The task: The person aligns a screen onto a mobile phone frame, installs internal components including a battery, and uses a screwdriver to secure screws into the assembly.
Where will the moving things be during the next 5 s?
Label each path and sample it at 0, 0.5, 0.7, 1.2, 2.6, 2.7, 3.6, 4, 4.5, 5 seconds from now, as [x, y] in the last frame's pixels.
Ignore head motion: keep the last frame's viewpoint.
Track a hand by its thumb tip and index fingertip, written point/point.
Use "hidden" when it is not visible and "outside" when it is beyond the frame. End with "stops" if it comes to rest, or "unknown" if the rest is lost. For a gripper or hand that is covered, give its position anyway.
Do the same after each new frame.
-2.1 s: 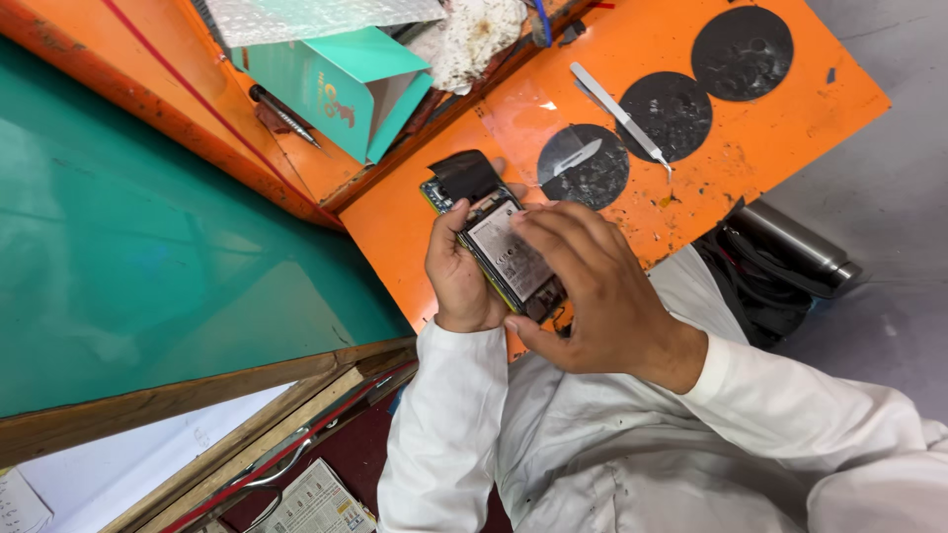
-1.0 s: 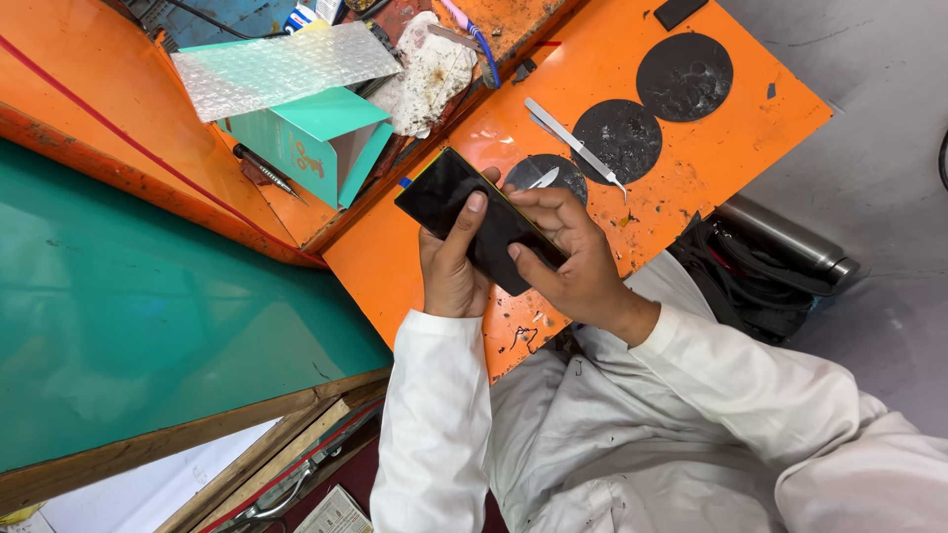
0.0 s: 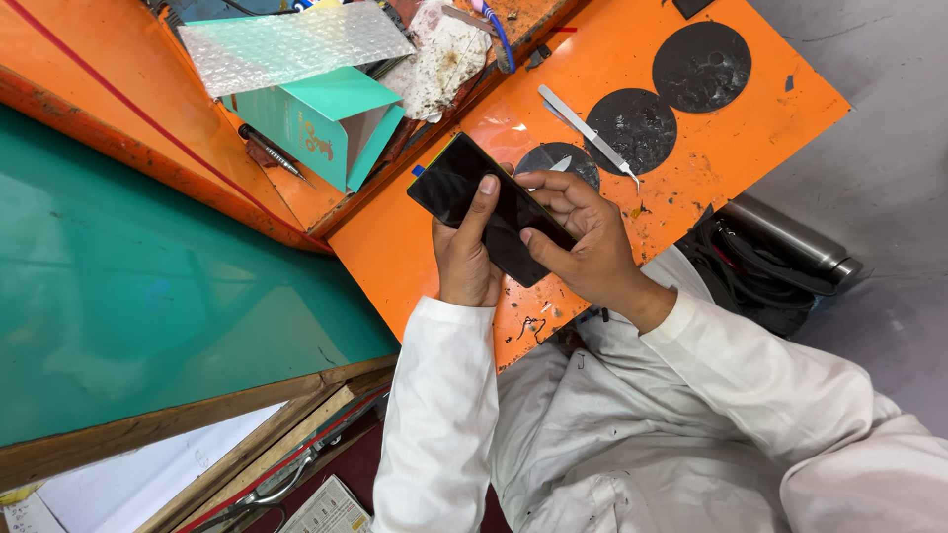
smartphone with open back: [492, 209] [490, 211] [490, 211] [488, 209] [509, 213] [509, 210] [500, 211] [504, 210] [504, 197] [518, 186]
teal and white cardboard box: [320, 127] [320, 127] [320, 127] [320, 127] [268, 65] [263, 58] [286, 59] outside outside [279, 3]
bubble wrap sleeve: [295, 47] [295, 47] [295, 47] [295, 47] [260, 55] [233, 48] outside outside outside hidden
left hand: [489, 182]/[490, 168] [490, 184]/[491, 169] [490, 183]/[489, 169] [490, 182]/[489, 168] [301, 107]/[292, 62] [283, 93]/[275, 70] outside outside outside [451, 150]/[401, 64]
right hand: [524, 236]/[519, 180] [524, 236]/[519, 180] [524, 237]/[520, 181] [524, 236]/[519, 180] [542, 239]/[540, 182] [542, 237]/[541, 179] [536, 238]/[534, 181] [538, 238]/[535, 183] [535, 223]/[531, 172] [549, 222]/[556, 180]

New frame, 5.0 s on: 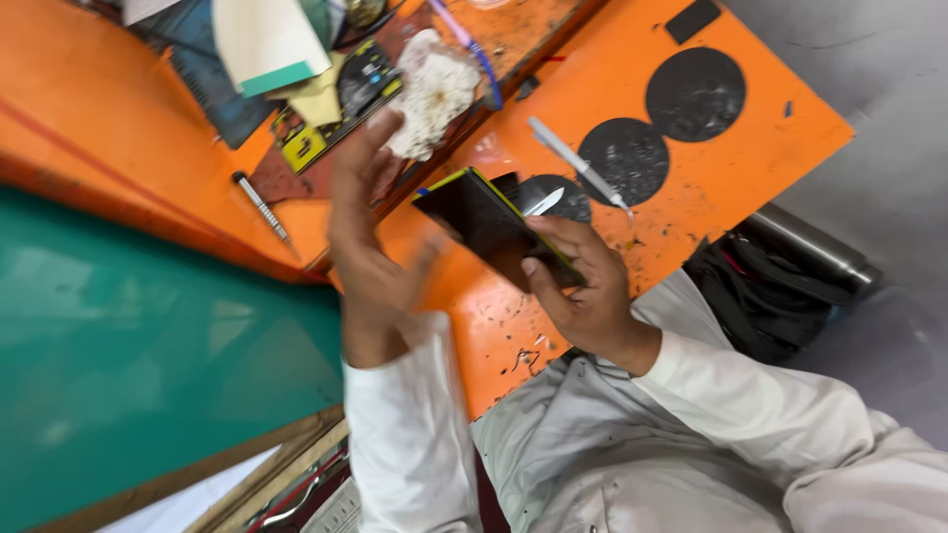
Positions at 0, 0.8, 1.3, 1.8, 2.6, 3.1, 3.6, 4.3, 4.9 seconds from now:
smartphone with open back: [498, 231] [563, 411] [538, 405] [475, 255] [474, 258] [477, 260] [479, 257] [478, 261] [504, 260]
left hand: [420, 214]/[370, 132] [544, 486]/[527, 482] [532, 418]/[512, 409] [472, 251]/[459, 238] [471, 257]/[460, 242] [473, 262]/[462, 245] [476, 261]/[462, 246] [474, 260]/[464, 246] [436, 272]/[428, 214]
right hand: [531, 264]/[535, 225] [584, 463]/[574, 492] [576, 414]/[563, 421] [510, 261]/[480, 245] [505, 262]/[477, 245] [510, 266]/[479, 251] [514, 265]/[484, 249] [515, 263]/[485, 248] [521, 254]/[496, 203]

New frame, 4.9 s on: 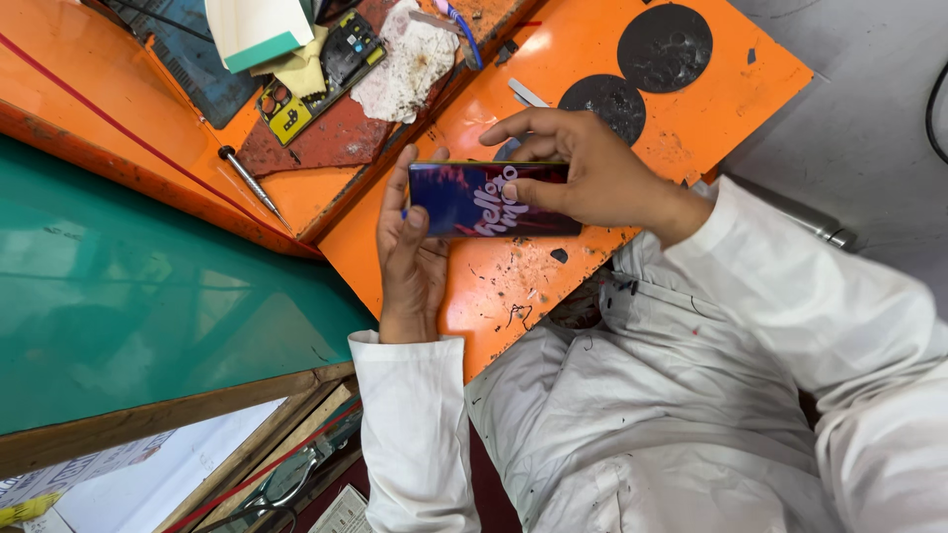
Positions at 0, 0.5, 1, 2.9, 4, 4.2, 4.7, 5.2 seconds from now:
smartphone with open back: [493, 200] [458, 184] [449, 184] [354, 225] [459, 258] [469, 248] [476, 210] [472, 233]
bubble wrap sleeve: hidden hidden hidden [257, 64] [473, 237] stops
left hand: [426, 212]/[418, 162] [464, 195]/[480, 199] [446, 197]/[455, 187] [360, 230]/[361, 220] [466, 267]/[478, 266] [475, 264]/[470, 247] [472, 285]/[344, 221] [474, 287]/[392, 222]
right hand: [509, 191]/[484, 140] [503, 208]/[511, 166] unknown

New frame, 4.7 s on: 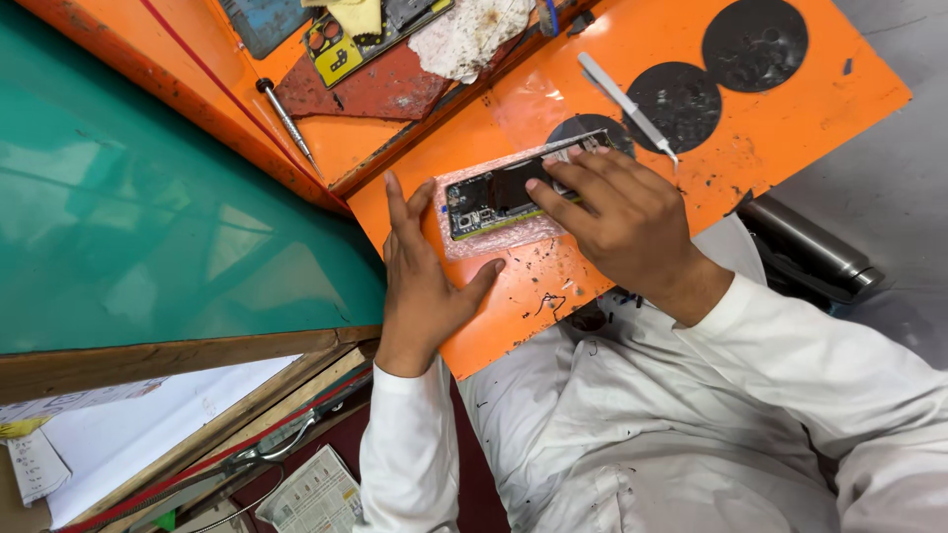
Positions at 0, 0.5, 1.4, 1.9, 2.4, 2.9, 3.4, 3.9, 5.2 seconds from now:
smartphone with open back: [529, 187] [516, 210] [513, 216] [510, 211] [512, 212] [507, 223] [513, 222] stops
black motherboard cover with camera rings: [407, 7] [407, 7] [407, 7] [435, 9] [464, 11] [472, 183] [470, 246] stops
left hand: [504, 263]/[386, 173] [505, 266]/[434, 183] [505, 271]/[435, 203] [503, 267]/[433, 201] [502, 268]/[431, 201] [510, 278]/[411, 197] [504, 282]/[397, 201] [464, 291]/[415, 212] [414, 398]/[428, 392]
right hand: [561, 203]/[537, 179] [547, 252]/[532, 211] [402, 30]/outside unknown

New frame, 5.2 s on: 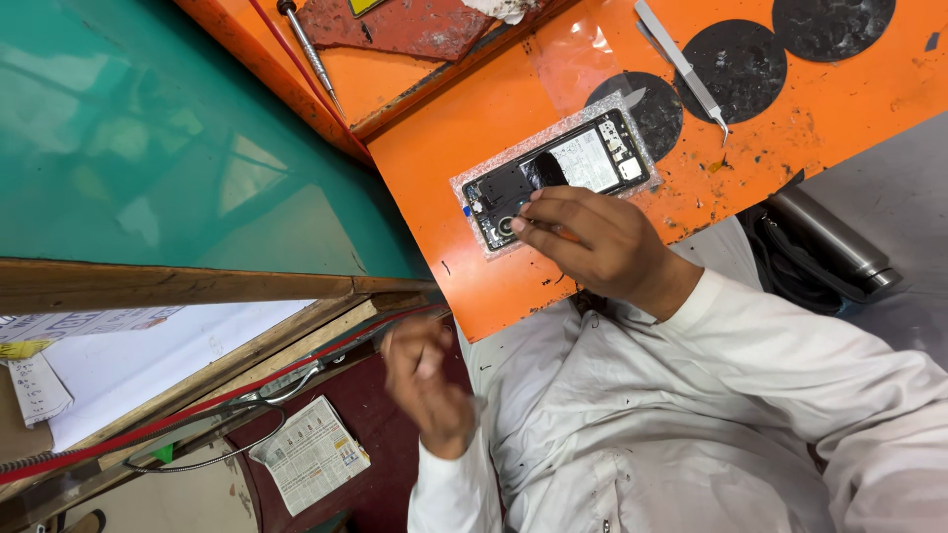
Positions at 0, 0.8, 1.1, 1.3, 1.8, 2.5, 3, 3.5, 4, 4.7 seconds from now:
left hand: [431, 359]/[443, 355] [474, 318]/[443, 290] [517, 259]/[412, 173] [510, 251]/[402, 169] [493, 243]/[416, 167] [497, 241]/[474, 169] [500, 247]/[472, 174] [506, 251]/[463, 170] [508, 248]/[460, 167] [507, 244]/[462, 173]
right hand: [532, 235]/[521, 221] [526, 246]/[506, 230] [523, 246]/[506, 226] [530, 249]/[507, 229] [535, 246]/[512, 229] [520, 221]/[514, 207] [516, 247]/[508, 212] [529, 233]/[488, 217] [510, 246]/[498, 229] [511, 246]/[494, 203]

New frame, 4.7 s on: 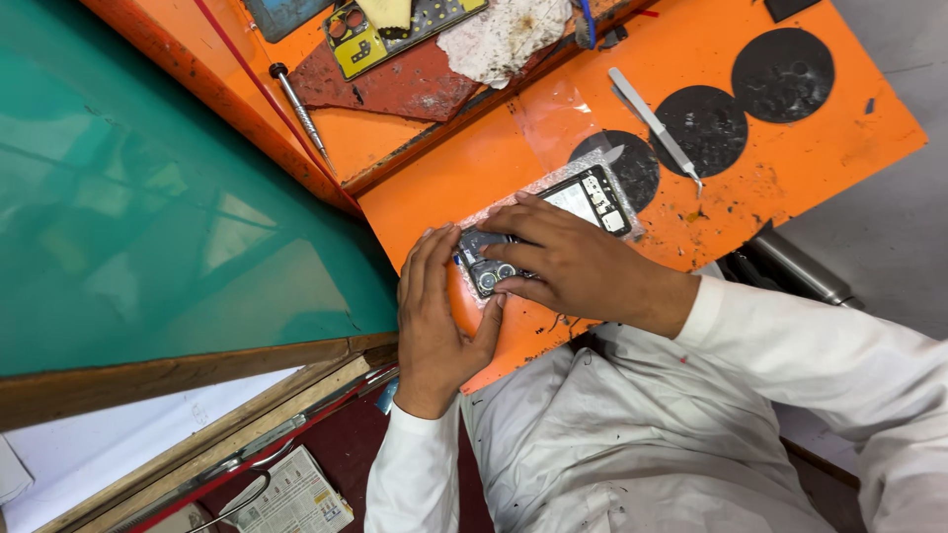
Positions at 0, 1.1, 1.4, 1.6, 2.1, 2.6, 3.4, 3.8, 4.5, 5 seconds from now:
smartphone with open back: [542, 231] [539, 238] [539, 235] [540, 236] [532, 232] [541, 235] [543, 234] [546, 235] [538, 236] [530, 247]
right hand: [501, 298]/[483, 256] [519, 285]/[488, 254] [517, 283]/[488, 258] [525, 280]/[490, 255] [519, 268]/[510, 244] [503, 308]/[492, 247] [495, 313]/[480, 251] [492, 312]/[482, 248] [507, 281]/[502, 267] [392, 181]/[394, 168]

